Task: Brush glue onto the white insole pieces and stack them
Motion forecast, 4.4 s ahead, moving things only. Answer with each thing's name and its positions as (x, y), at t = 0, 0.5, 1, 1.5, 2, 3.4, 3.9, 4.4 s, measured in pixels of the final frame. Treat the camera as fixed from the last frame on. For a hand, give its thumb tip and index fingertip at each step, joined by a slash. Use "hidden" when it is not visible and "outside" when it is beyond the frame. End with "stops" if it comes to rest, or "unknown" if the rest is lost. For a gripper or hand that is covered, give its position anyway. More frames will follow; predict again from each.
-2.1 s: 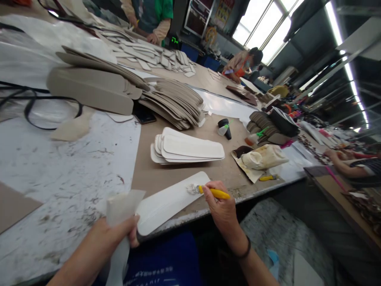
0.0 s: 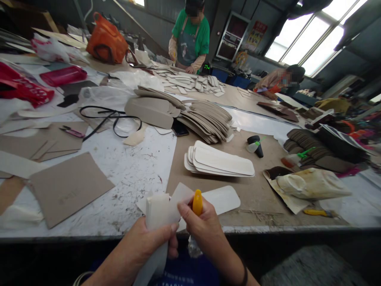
yellow-handled glue brush: (196, 218) (231, 218) (199, 211) (186, 203) (182, 204) (242, 199) (245, 200) (254, 209)
bunch of thin white strips: (156, 234) (149, 252) (156, 229) (155, 223) (156, 221) hidden hidden (155, 218)
white insole piece: (211, 203) (211, 203) (211, 203) (211, 203) (211, 203) (211, 203) (211, 203) (204, 207)
thin white strip: (177, 203) (205, 210) (209, 230) (203, 218) (202, 215) (197, 211) (196, 210) (201, 208)
left hand: (181, 220)/(177, 242) (174, 233)/(171, 248) (176, 217)/(170, 231) (172, 214)/(169, 227) (176, 210)/(168, 225) unknown
right hand: (176, 201)/(181, 212) (223, 192)/(222, 198) (191, 219)/(199, 223) (179, 217)/(186, 214) (180, 216)/(184, 208) (225, 193)/(227, 195) (226, 194)/(230, 195) (232, 193)/(241, 201)

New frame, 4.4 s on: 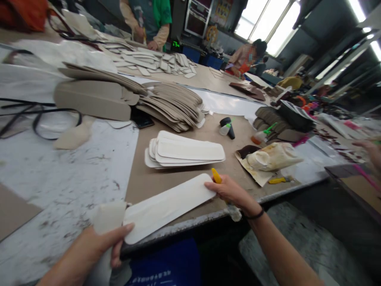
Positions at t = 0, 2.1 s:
yellow-handled glue brush: (226, 195) (231, 155)
bunch of thin white strips: (106, 238) (138, 158)
white insole piece: (170, 208) (189, 152)
thin white strip: (170, 208) (189, 152)
left hand: (136, 219)/(115, 258) (165, 151)/(147, 160)
right hand: (204, 183)/(213, 189) (212, 149)/(213, 145)

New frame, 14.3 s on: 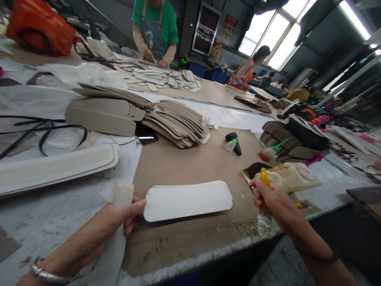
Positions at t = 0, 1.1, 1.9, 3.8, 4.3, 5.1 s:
yellow-handled glue brush: (264, 200) (219, 203) (202, 231) (216, 242) (178, 192) (224, 191)
bunch of thin white strips: hidden (126, 229) (109, 238) (107, 274) (118, 237) (127, 225)
thin white strip: hidden hidden hidden (199, 245) (185, 210) (182, 204)
right hand: (249, 176)/(249, 186) (216, 197)/(217, 198) (210, 225)/(197, 227) (196, 213)/(199, 214) (166, 203)/(171, 209) (212, 194)/(214, 198)

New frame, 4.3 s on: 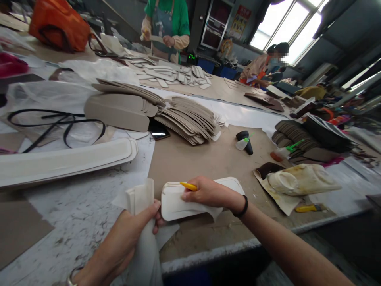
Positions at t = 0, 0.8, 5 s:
yellow-handled glue brush: (193, 188) (239, 190) (259, 189)
bunch of thin white strips: (143, 226) (149, 216) (125, 179)
white insole piece: (201, 199) (201, 199) (192, 176)
thin white strip: (201, 205) (197, 200) (193, 177)
left hand: (165, 199)/(160, 221) (169, 202)/(159, 220) (147, 169)/(145, 190)
right hand: (183, 198)/(188, 204) (227, 191)/(228, 196) (238, 163)/(239, 178)

